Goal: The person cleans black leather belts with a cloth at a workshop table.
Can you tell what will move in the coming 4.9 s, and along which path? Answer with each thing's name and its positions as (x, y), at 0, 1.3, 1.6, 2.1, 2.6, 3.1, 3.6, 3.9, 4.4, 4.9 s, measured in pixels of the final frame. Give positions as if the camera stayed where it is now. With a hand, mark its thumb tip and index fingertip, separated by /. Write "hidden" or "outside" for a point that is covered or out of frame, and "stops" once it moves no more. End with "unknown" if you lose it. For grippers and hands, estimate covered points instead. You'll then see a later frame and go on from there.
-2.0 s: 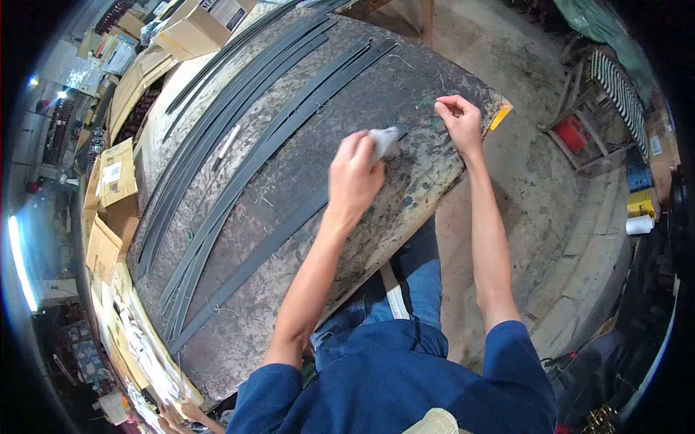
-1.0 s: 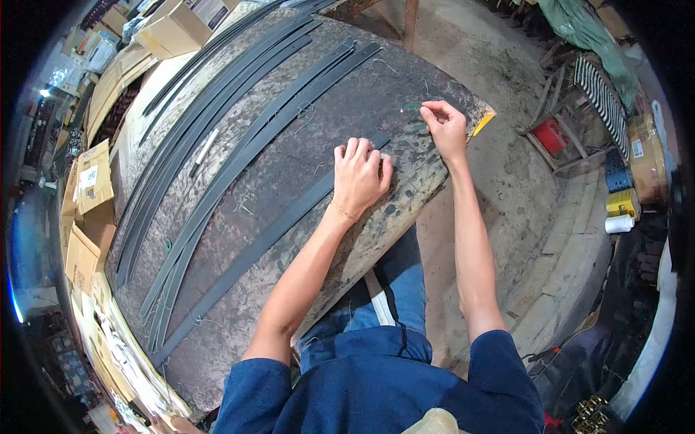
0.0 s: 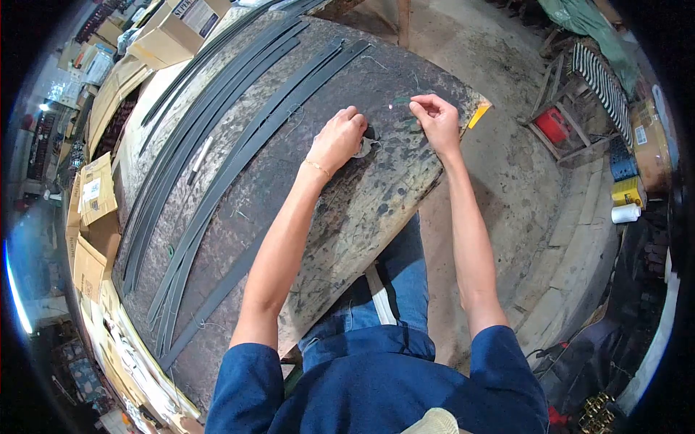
grey cleaning cloth: (364, 148) (364, 148) (364, 148) (352, 154) (334, 113) (313, 146) (312, 147) (279, 215) (279, 219) (278, 223)
small green tool with white tip: (407, 109) (377, 127) (377, 127) (392, 114) (406, 103) (404, 103) (401, 105) (390, 112) (380, 126) (380, 124)
left hand: (363, 126)/(361, 126) (360, 129)/(357, 126) (359, 129)/(356, 126) (349, 161)/(352, 150) (334, 121)/(335, 116) (374, 156)/(366, 127) (373, 156)/(360, 128) (324, 215)/(311, 207) unknown
right hand: (412, 103)/(411, 101) (385, 118)/(386, 117) (383, 119)/(386, 117) (399, 106)/(399, 105) (411, 101)/(413, 97) (410, 99)/(412, 96) (408, 99)/(410, 94) (397, 106)/(397, 101) (386, 118)/(386, 116) (385, 118)/(385, 115)

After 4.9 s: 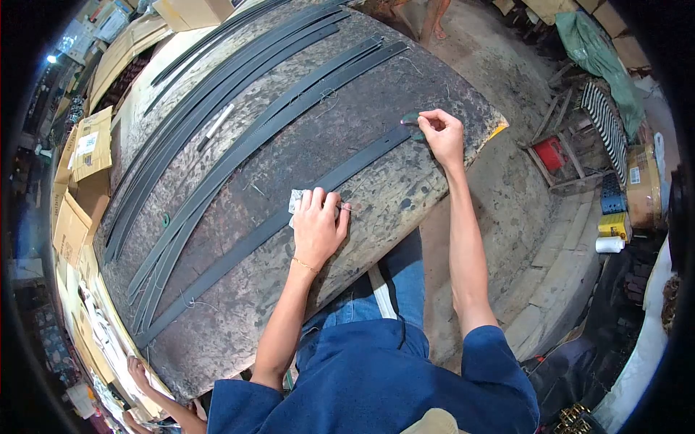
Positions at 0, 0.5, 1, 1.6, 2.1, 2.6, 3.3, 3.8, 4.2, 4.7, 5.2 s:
grey cleaning cloth: (302, 202) (301, 202) (378, 132) (390, 123) (390, 123) (388, 124) (386, 124) (387, 124) (387, 124) (349, 163) (348, 186)
small green tool with white tip: (414, 124) (411, 126) (433, 110) (478, 161) (495, 169) (497, 173) (478, 143) stops
left hand: (347, 207)/(336, 203) (342, 214)/(335, 201) (379, 145)/(384, 132) (407, 138)/(404, 119) (408, 138)/(404, 118) (406, 138)/(400, 121) (405, 138)/(399, 121) (406, 138)/(399, 122) (405, 138)/(398, 121) (349, 166)/(343, 159) (356, 197)/(350, 183)
right hand: (419, 119)/(420, 116) (419, 119)/(419, 118) (439, 108)/(441, 103) (491, 156)/(495, 157) (503, 171)/(502, 165) (505, 176)/(504, 165) (481, 140)/(479, 133) (482, 137)/(477, 129) (473, 122)/(472, 115) (413, 131)/(410, 119) (406, 133)/(404, 123)

